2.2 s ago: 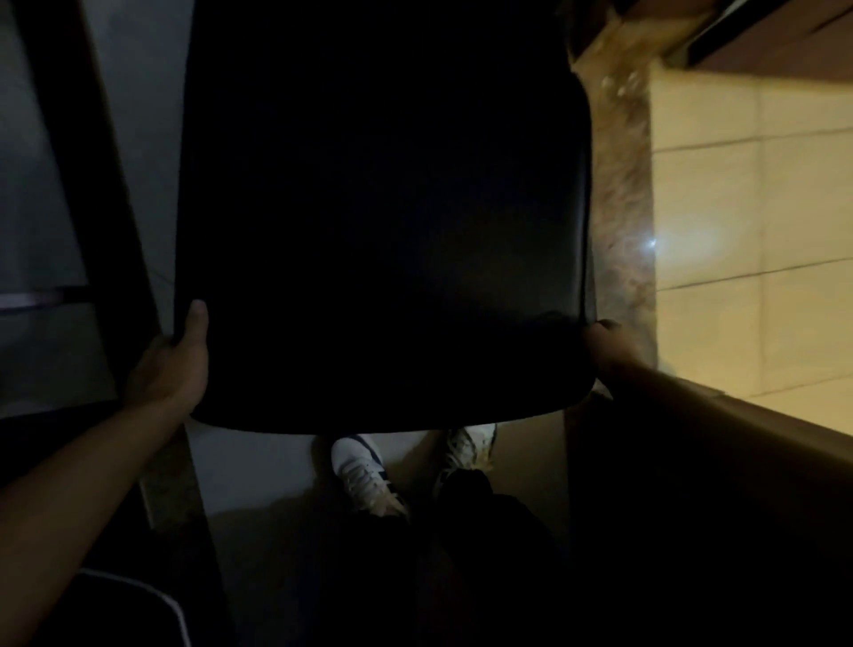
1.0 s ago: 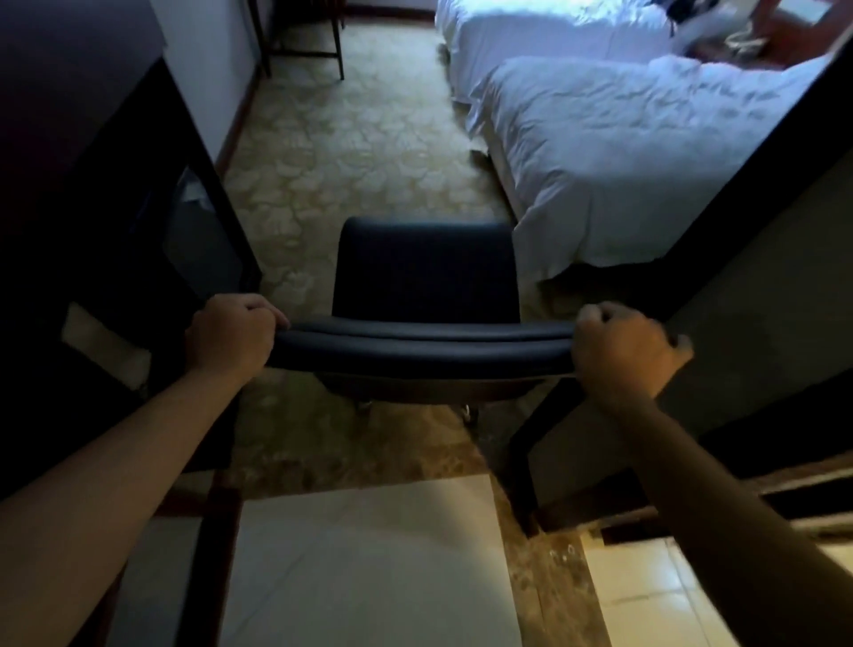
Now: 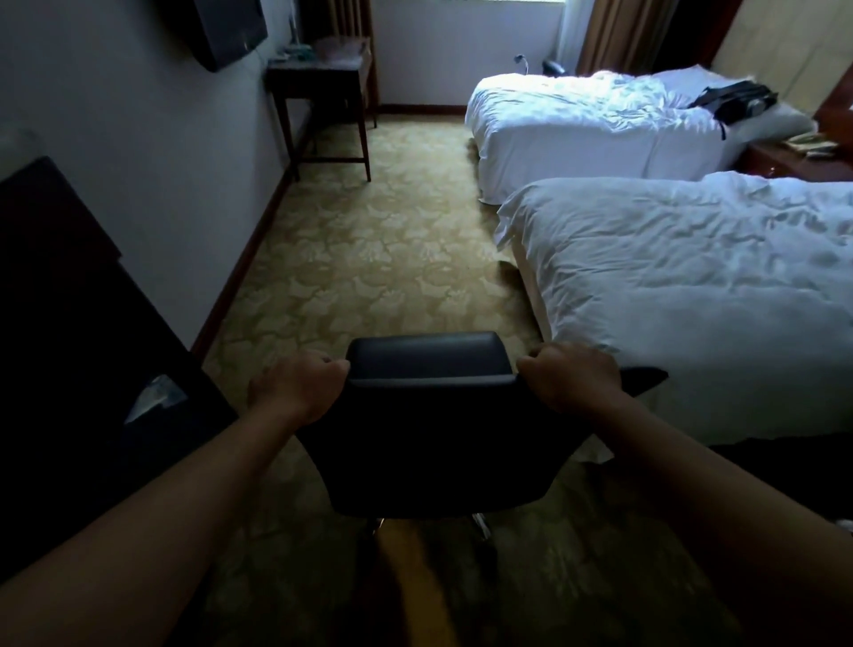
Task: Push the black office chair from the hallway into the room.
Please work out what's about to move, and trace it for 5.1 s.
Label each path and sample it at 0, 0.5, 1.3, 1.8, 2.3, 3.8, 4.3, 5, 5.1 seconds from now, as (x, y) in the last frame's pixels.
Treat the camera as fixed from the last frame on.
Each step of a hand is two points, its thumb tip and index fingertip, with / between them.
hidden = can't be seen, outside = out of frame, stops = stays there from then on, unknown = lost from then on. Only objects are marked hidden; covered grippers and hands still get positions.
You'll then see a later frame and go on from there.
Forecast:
black office chair: (433, 434) (410, 286) (392, 165) (366, 130) (350, 104) (368, 54) (407, 48) (440, 32) (446, 29)
left hand: (341, 363)/(330, 391) (354, 229)/(345, 254) (330, 124)/(326, 143) (320, 94)/(319, 105) (313, 72)/(310, 82) (348, 35)/(348, 46) (387, 34)/(386, 44) (452, 24)/(448, 36) (452, 23)/(449, 34)
right hand: (523, 357)/(532, 362) (481, 233)/(488, 245) (419, 131)/(429, 145) (392, 100)/(400, 115) (371, 78)/(379, 91) (389, 38)/(393, 46) (430, 31)/(433, 39) (457, 24)/(460, 33) (458, 23)/(460, 29)

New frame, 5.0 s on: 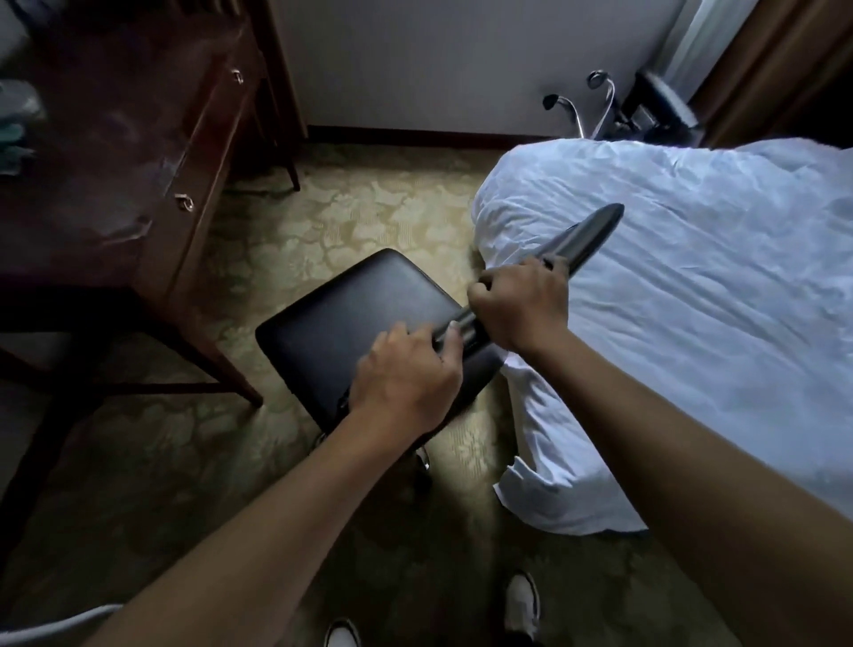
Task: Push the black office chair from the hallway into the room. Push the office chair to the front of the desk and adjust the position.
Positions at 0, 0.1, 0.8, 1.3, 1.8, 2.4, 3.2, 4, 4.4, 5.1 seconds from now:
black office chair: (393, 327) (421, 300) (462, 257) (434, 240) (449, 193) (482, 146) (594, 152) (556, 160) (491, 173) (412, 165)
left hand: (455, 326)/(433, 345) (457, 299)/(436, 331) (382, 252)/(372, 282) (382, 255)/(374, 257) (435, 203)/(444, 211) (470, 167)/(454, 181) (605, 97)/(582, 108) (551, 116)/(536, 116) (474, 113)/(446, 120) (391, 79)/(373, 87)
right hand: (483, 281)/(490, 301) (485, 259)/(493, 280) (489, 213)/(503, 224) (478, 196)/(494, 206) (482, 151)/(497, 160) (516, 121)/(531, 124) (571, 101)/(549, 84) (529, 114)/(519, 69) (457, 114)/(448, 69) (375, 83)/(359, 34)

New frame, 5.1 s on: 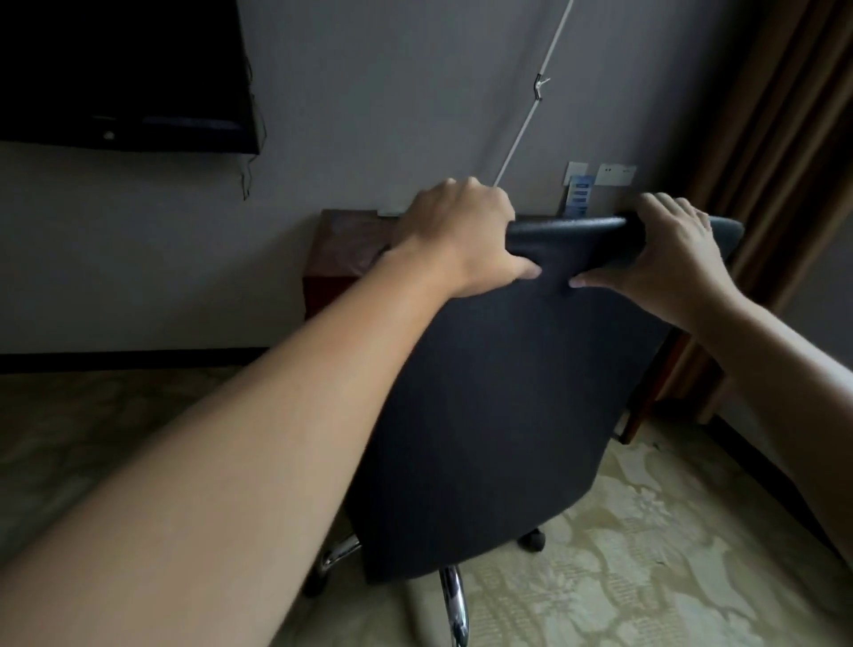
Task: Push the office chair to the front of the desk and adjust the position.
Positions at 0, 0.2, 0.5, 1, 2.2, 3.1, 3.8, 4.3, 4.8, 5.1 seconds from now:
black office chair: (493, 427) (548, 470) (560, 536) (503, 416) (536, 247) (576, 220) (525, 216) (485, 197) (472, 194) (466, 195)
left hand: (544, 270)/(489, 250) (595, 313)/(538, 290) (542, 320)/(470, 299) (481, 247)/(425, 234) (496, 261)/(420, 251) (507, 225)/(465, 228) (458, 219)/(427, 213) (435, 198)/(410, 194) (416, 190)/(393, 187) (414, 199)/(392, 194)
right hand: (567, 286)/(612, 222) (610, 327)/(661, 266) (582, 343)/(647, 271) (516, 267)/(569, 216) (577, 286)/(589, 263) (586, 233)/(594, 224) (533, 216)/(547, 205) (493, 189)/(512, 181) (479, 197)/(496, 180) (478, 196)/(496, 184)

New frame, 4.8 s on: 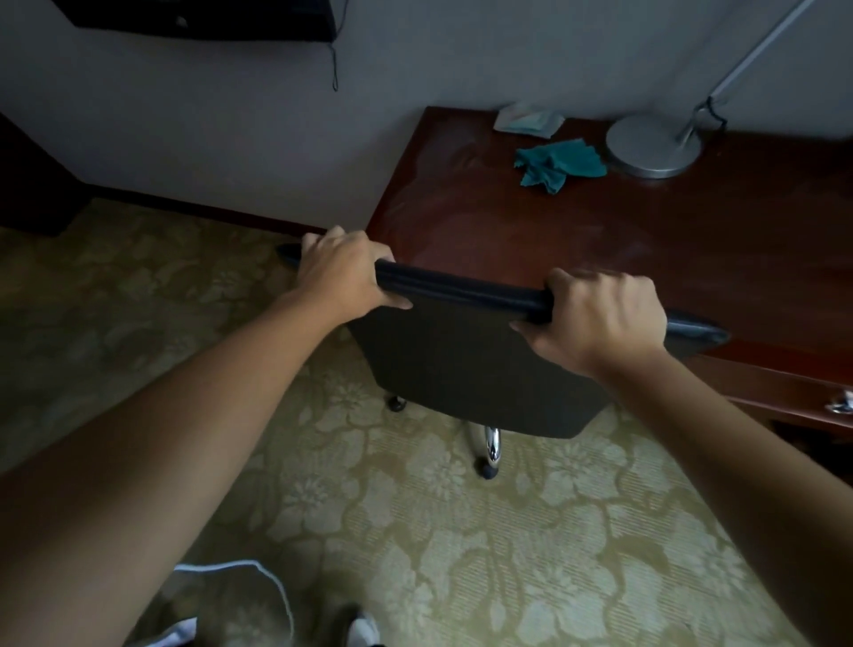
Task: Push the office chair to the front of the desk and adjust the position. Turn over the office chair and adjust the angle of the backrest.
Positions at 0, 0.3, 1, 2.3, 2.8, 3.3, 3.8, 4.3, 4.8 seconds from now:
black office chair: (477, 367) (467, 365) (485, 386) hidden hidden hidden hidden hidden hidden
left hand: (419, 295)/(397, 270) (417, 304)/(395, 279) (829, 621)/outside unknown
right hand: (520, 327)/(561, 311) (516, 331)/(560, 314) outside unknown

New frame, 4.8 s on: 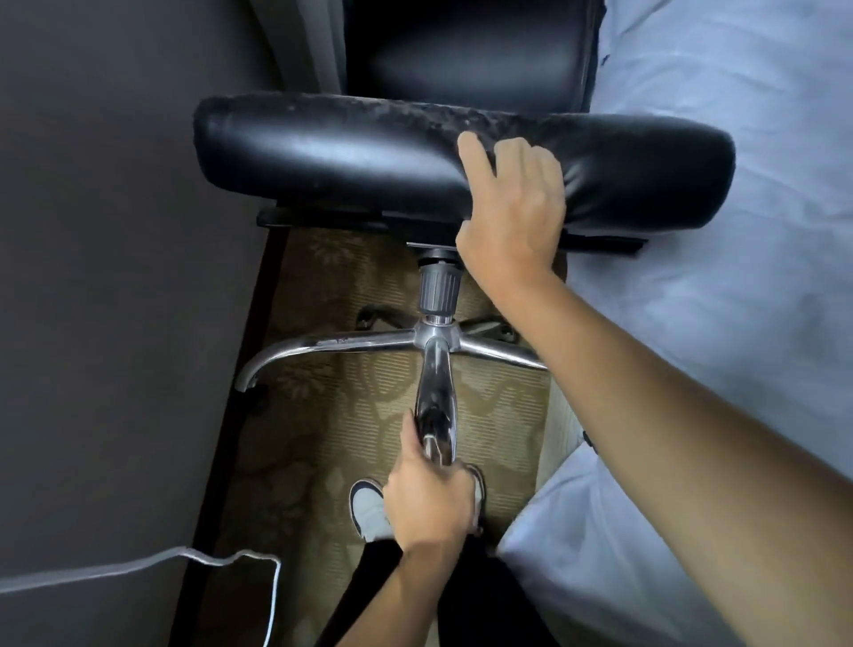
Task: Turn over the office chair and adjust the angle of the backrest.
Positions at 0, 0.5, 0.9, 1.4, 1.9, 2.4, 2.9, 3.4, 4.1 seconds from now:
black office chair with worn seat: (453, 187) (436, 323) (456, 383) (397, 460) (426, 435) (440, 464) (416, 551) (392, 516) (397, 553)
left hand: (451, 464)/(408, 406) (440, 542)/(403, 498) (430, 570)/(400, 527) (411, 603)/(368, 554) (260, 402)/(284, 423) (293, 464)/(311, 430) (222, 588)/(255, 539) (188, 587)/(220, 550) outside
right hand: (495, 214)/(477, 140) (486, 372)/(467, 293) (526, 415)/(514, 348) (399, 540)/(383, 487) (409, 503)/(425, 429) (426, 559)/(442, 498) outside (513, 628)/(564, 593) outside/(473, 646)

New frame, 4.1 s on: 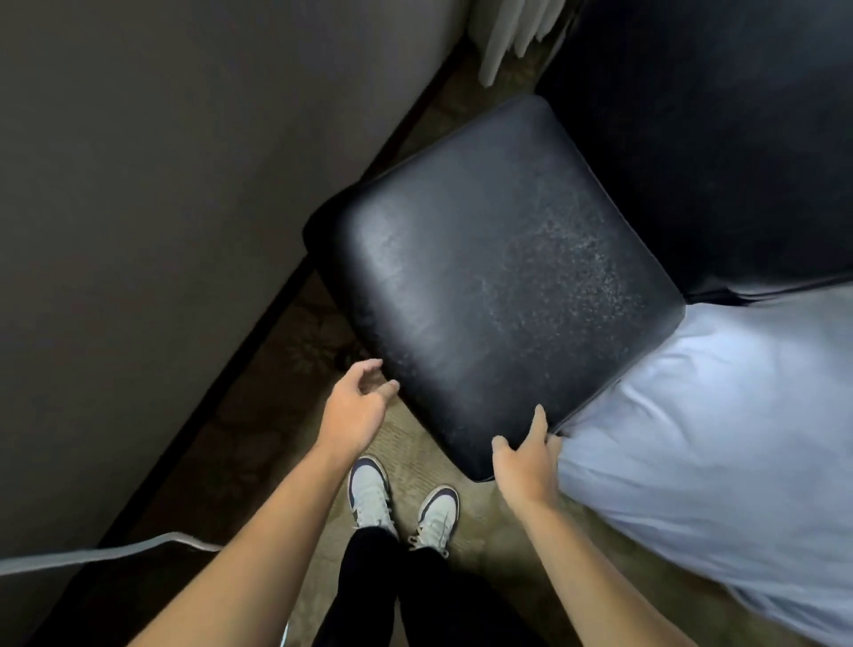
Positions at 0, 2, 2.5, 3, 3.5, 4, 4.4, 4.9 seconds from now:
black office chair with worn seat: (546, 260) outside outside outside outside hidden hidden hidden
left hand: (397, 384)/(385, 361) outside unknown
right hand: (501, 434)/(541, 403) outside outside unknown

